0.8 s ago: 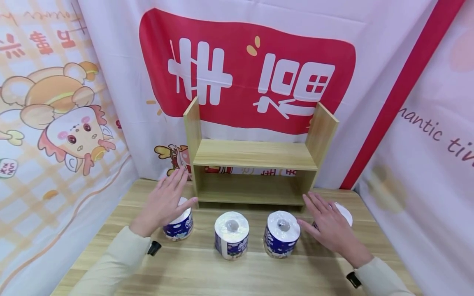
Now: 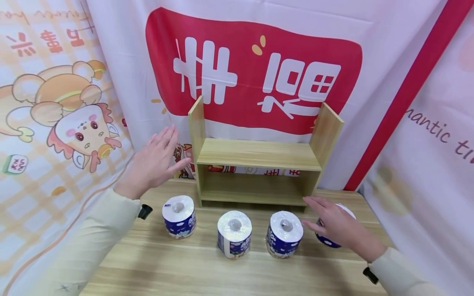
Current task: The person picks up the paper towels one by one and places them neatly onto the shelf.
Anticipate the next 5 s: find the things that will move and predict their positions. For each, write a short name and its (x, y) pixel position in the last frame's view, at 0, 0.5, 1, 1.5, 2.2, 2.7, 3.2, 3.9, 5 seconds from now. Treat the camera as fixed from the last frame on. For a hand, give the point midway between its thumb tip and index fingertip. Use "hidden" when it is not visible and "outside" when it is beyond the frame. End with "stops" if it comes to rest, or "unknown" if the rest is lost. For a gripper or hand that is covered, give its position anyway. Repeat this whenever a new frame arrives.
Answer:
left hand: (182, 147) (184, 126) unknown
right hand: (300, 210) (296, 212) (290, 218) (284, 229) (282, 234) (282, 238) stops

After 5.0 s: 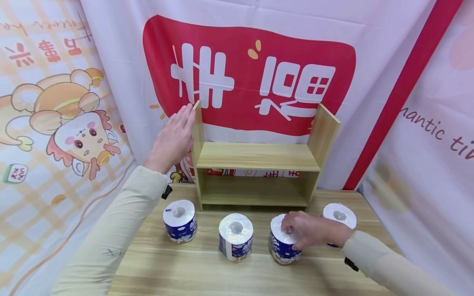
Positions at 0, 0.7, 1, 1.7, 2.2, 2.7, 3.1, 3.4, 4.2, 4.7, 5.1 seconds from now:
toilet paper roll in blue and white wrapper: (286, 238) (285, 231) (283, 225) (269, 198) (256, 183) (239, 168) (229, 156) (226, 146) (225, 139) (222, 145) (221, 146)
right hand: (286, 240) (285, 231) (282, 225) (270, 199) (255, 184) (236, 168) (226, 155) (223, 147) (220, 137) (216, 144) (214, 145)

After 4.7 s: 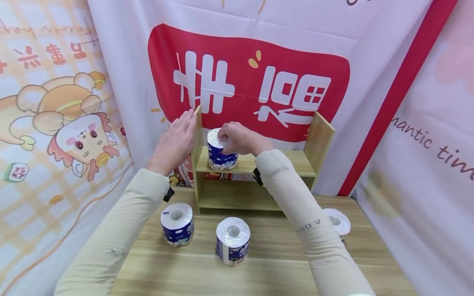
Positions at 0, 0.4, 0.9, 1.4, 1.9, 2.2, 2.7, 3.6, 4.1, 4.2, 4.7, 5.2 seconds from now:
right hand: (216, 148) (214, 149) (215, 148) (218, 143) (232, 142) (242, 146) (266, 162) (306, 190) (324, 210) (327, 214) (332, 227) (330, 230)

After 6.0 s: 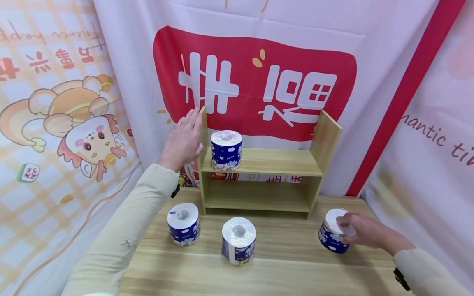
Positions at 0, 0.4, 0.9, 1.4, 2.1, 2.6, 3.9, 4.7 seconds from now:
toilet paper roll in blue and white wrapper: (336, 230) (337, 231) (338, 232) (338, 230) (329, 232) (323, 234) (312, 211) (310, 176)
right hand: (335, 234) (334, 232) (334, 233) (334, 231) (326, 233) (320, 235) (309, 212) (306, 177)

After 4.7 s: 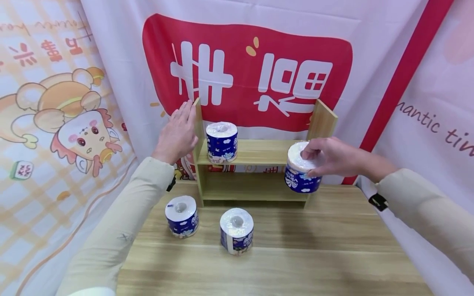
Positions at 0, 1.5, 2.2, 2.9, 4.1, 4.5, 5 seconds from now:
toilet paper roll in blue and white wrapper: (304, 168) (296, 136) (294, 144) stops
right hand: (301, 168) (290, 136) (288, 141) (287, 141) (274, 144) (265, 157) (253, 177)

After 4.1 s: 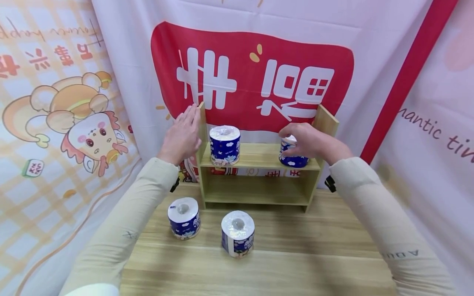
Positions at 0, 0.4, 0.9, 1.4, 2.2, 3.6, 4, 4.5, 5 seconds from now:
right hand: (276, 147) (267, 160) (254, 179) (244, 201) (237, 226) (235, 236) stops

